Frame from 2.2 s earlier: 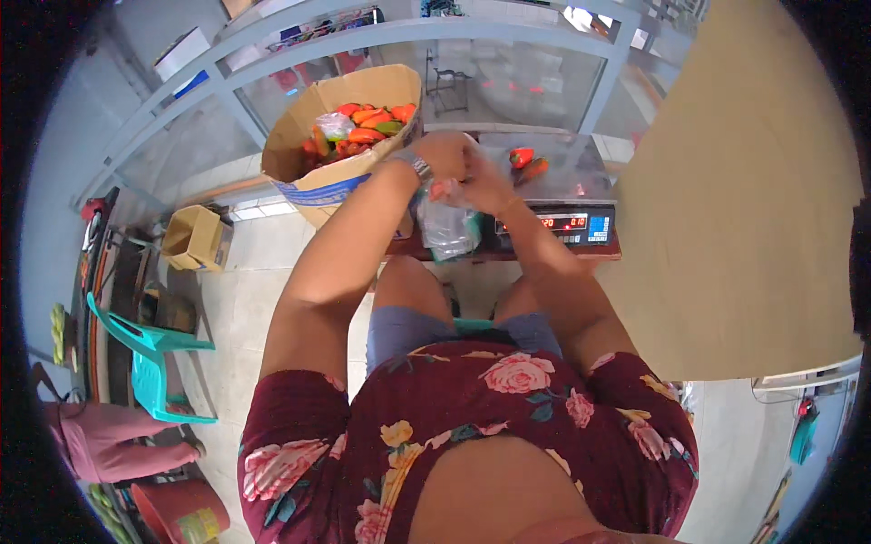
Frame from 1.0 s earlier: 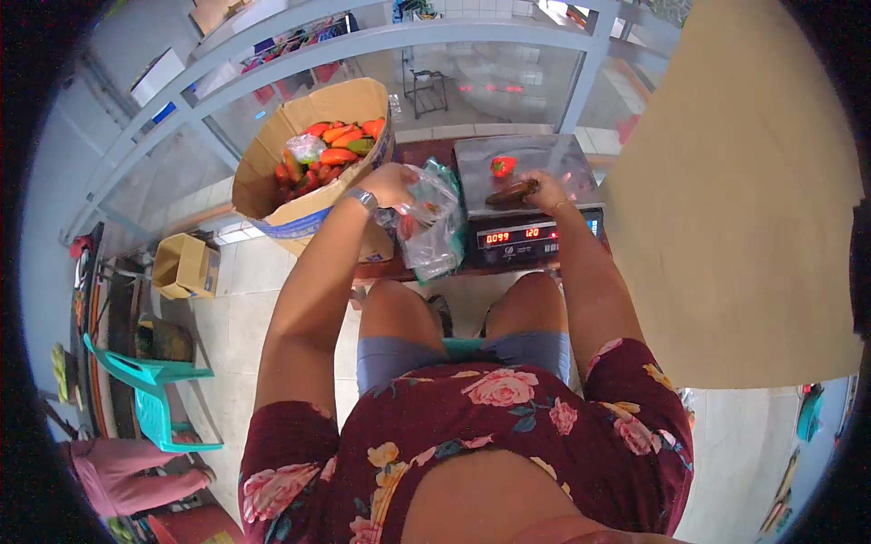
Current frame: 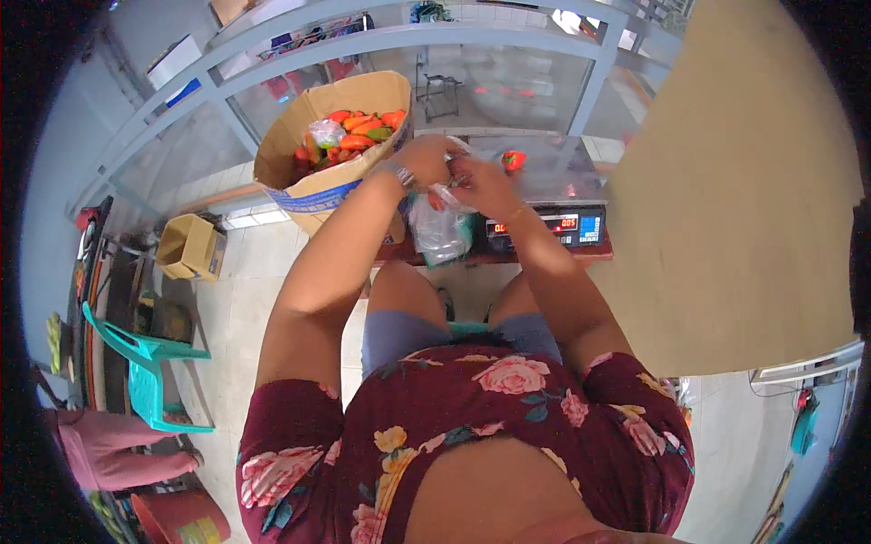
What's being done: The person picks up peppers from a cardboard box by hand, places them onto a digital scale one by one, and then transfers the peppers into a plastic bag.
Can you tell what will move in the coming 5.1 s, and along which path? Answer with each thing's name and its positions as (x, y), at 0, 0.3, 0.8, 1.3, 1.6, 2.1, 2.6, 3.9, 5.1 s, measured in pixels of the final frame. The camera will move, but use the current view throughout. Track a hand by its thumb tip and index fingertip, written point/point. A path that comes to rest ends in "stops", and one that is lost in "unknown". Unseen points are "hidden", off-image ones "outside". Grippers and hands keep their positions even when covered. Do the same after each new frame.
clear plastic bag: (440, 207) (455, 184) (433, 202) (437, 208) (428, 209) (410, 212) (393, 229) (378, 261) (397, 280)
long dark red-green pepper: (457, 177) (468, 187) (442, 199) hidden hidden hidden hidden hidden hidden
red pepper: (513, 160) (513, 160) (495, 150) (446, 175) (428, 187) (404, 208) (392, 226) (373, 290) (400, 308)
left hand: (449, 180)/(459, 161) (436, 185)/(443, 159) (420, 197)/(428, 167) (442, 200)/(457, 168) (423, 203)/(427, 167) (404, 228)/(399, 189) (383, 244)/(396, 206) (343, 241)/(348, 219) (411, 259)/(418, 244)
right hand: (451, 182)/(454, 166) (514, 149)/(512, 135) (499, 162)/(505, 139) (448, 195)/(450, 172) (439, 199)/(437, 172) (411, 215)/(420, 191) (404, 236)/(405, 211) (419, 217)/(409, 216) (350, 200)/(344, 178)

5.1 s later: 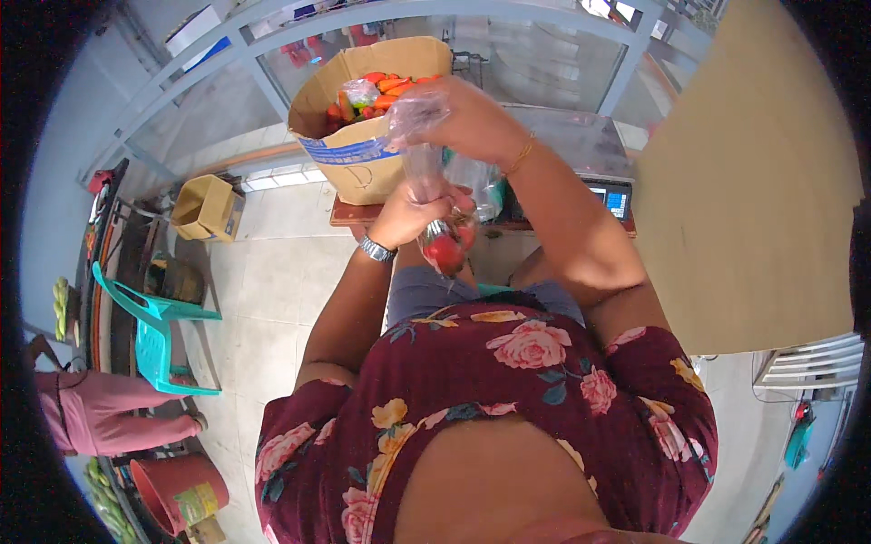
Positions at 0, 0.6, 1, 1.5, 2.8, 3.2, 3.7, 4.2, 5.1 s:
clear plastic bag: (438, 224) (446, 222) (460, 227) (447, 224) (427, 196) (535, 218) (431, 185) (560, 158) (577, 159)
red pepper: (441, 252) (437, 249) (451, 251) (437, 243) (426, 199) (541, 226) (417, 192) (540, 179) (580, 162)
left hand: (450, 208)/(458, 194) (443, 189)/(458, 199) (468, 207)/(477, 203) (449, 198)/(461, 196) (434, 170)/(435, 164) (537, 170)/(539, 156) (449, 152)/(452, 147) (550, 118)/(548, 117) (531, 115)/(538, 112)
right hand: (401, 139)/(395, 119) (509, 63)/(501, 39) (456, 159)/(450, 132) (498, 165)/(485, 143) (482, 197)/(481, 195) (490, 158)/(468, 160) (498, 171)/(490, 191) (511, 134)/(485, 132) (509, 135)/(500, 150)

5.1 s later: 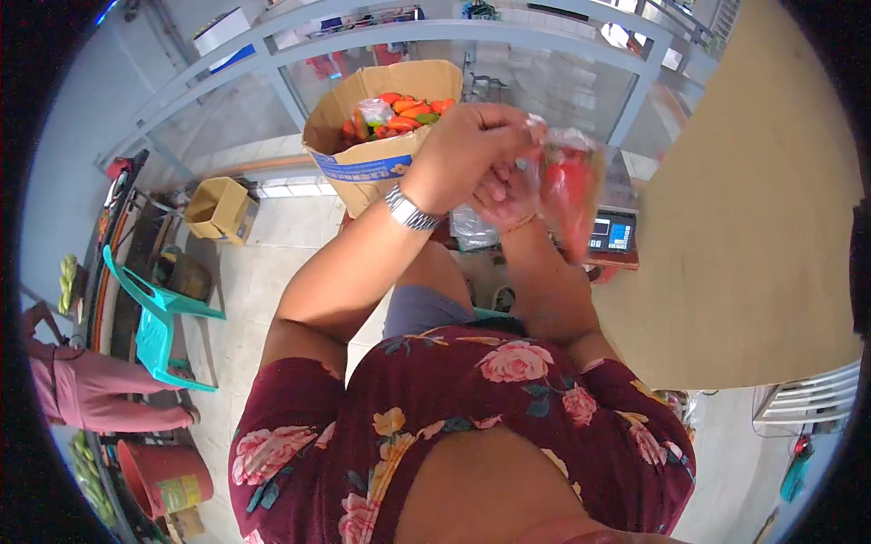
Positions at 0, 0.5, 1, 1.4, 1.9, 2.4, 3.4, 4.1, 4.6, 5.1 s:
clear plastic bag: (568, 188) (437, 254) (420, 267) (414, 272) (423, 266) (423, 263) (415, 271) (605, 315) (716, 433) (660, 407)
red pepper: (570, 190) (436, 263) hidden hidden hidden hidden hidden hidden hidden hidden
left hand: (522, 143)/(530, 140) (432, 222)/(434, 217) (413, 259)/(417, 244) (409, 260)/(417, 246) (411, 249)/(392, 232) (417, 244)/(404, 236) (409, 232)/(401, 223) (455, 226)/(454, 212) (452, 239)/(455, 232) (450, 248)/(453, 243)
right hand: (503, 163)/(494, 177) (443, 206)/(447, 205) (417, 244)/(418, 240) (416, 251)/(416, 239) (423, 242)/(423, 239) (424, 236)/(428, 237) (413, 255)/(412, 245) (623, 305)/(614, 296) (746, 421)/(738, 407) (660, 405)/(667, 402)

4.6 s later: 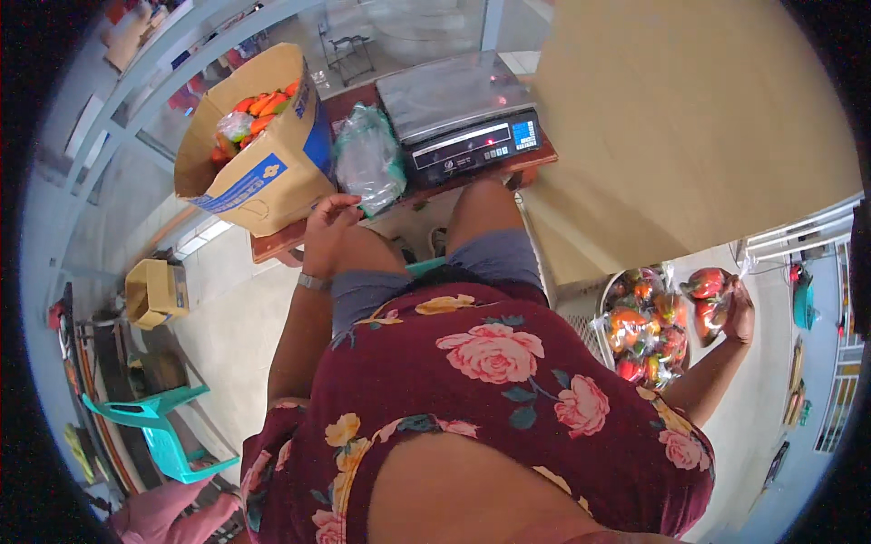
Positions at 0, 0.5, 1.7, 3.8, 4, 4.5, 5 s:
clear plastic bag: (709, 302) (642, 287) hidden hidden hidden hidden hidden
left hand: (355, 210)/(356, 201) (357, 219)/(359, 213) (346, 229)/(348, 226) (437, 92)/(425, 93) (415, 81)/(406, 83) (253, 106)/(246, 109) (265, 131)/(254, 127)
right hand: (737, 282)/(723, 270) (642, 286)/(647, 280) (611, 288)/(628, 269) (469, 202)/(473, 191) (465, 205)/(467, 194) (466, 202)/(471, 197) (475, 201)/(477, 198)

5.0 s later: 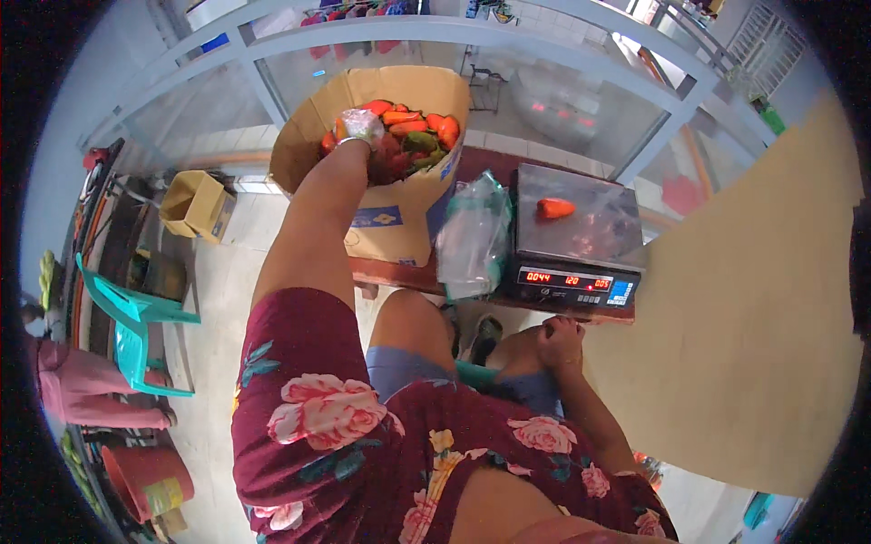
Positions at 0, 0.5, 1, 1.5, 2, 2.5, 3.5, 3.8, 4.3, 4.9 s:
small orange pepper: hidden (384, 104) (592, 174) (592, 219) stops
glossy red-orange pepper: hidden (374, 92) (586, 203) (581, 235) stops
large red pepper: hidden hidden hidden hidden hidden hidden (379, 120) (469, 124) (549, 234) (547, 234)
left hand: (384, 146)/(374, 134) (377, 95)/(383, 98) (568, 210)/(583, 192) (556, 238)/(584, 227) (566, 250)/(595, 223) (430, 117)/(429, 108) (374, 103)/(372, 100) (458, 104)/(459, 100) (541, 213)/(531, 215) (557, 242)/(520, 202)

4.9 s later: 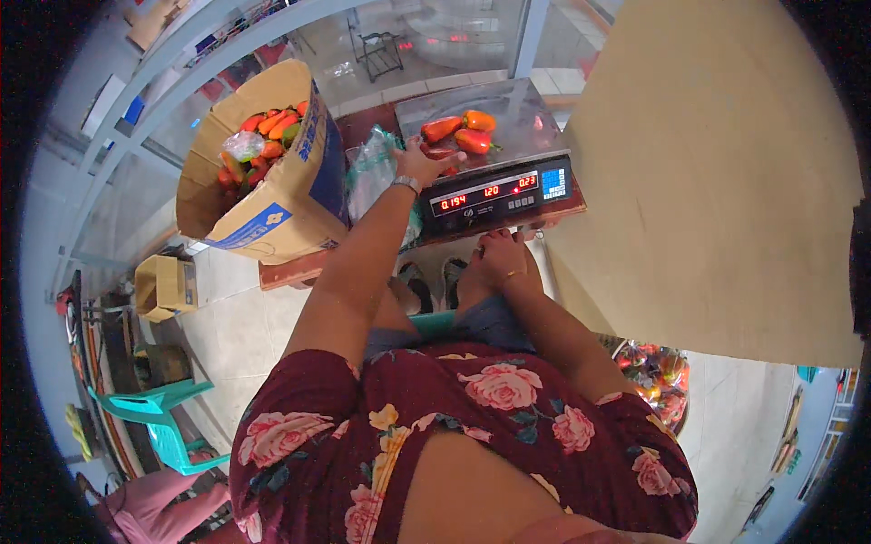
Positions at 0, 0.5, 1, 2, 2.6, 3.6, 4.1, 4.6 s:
glossy red-orange pepper: (472, 140) (472, 140) (470, 143) (607, 143) (604, 147) (584, 151) (581, 155) (552, 148)
large red pepper: (442, 160) (442, 160) (442, 160) (442, 160) (452, 156) (461, 146) stops
left hand: (461, 161)/(414, 140) (461, 172)/(413, 137) (465, 172)/(424, 147) (477, 168)/(420, 155) (470, 176)/(412, 151) (463, 167)/(447, 128) (468, 163)/(455, 127) (461, 154)/(452, 136)
right hand: (476, 256)/(483, 243) (476, 255)/(483, 245) (490, 138)/(492, 122) (605, 159)/(622, 153) (604, 164)/(619, 157) (584, 168)/(594, 153) (585, 171)/(594, 157) (556, 162)/(564, 147)

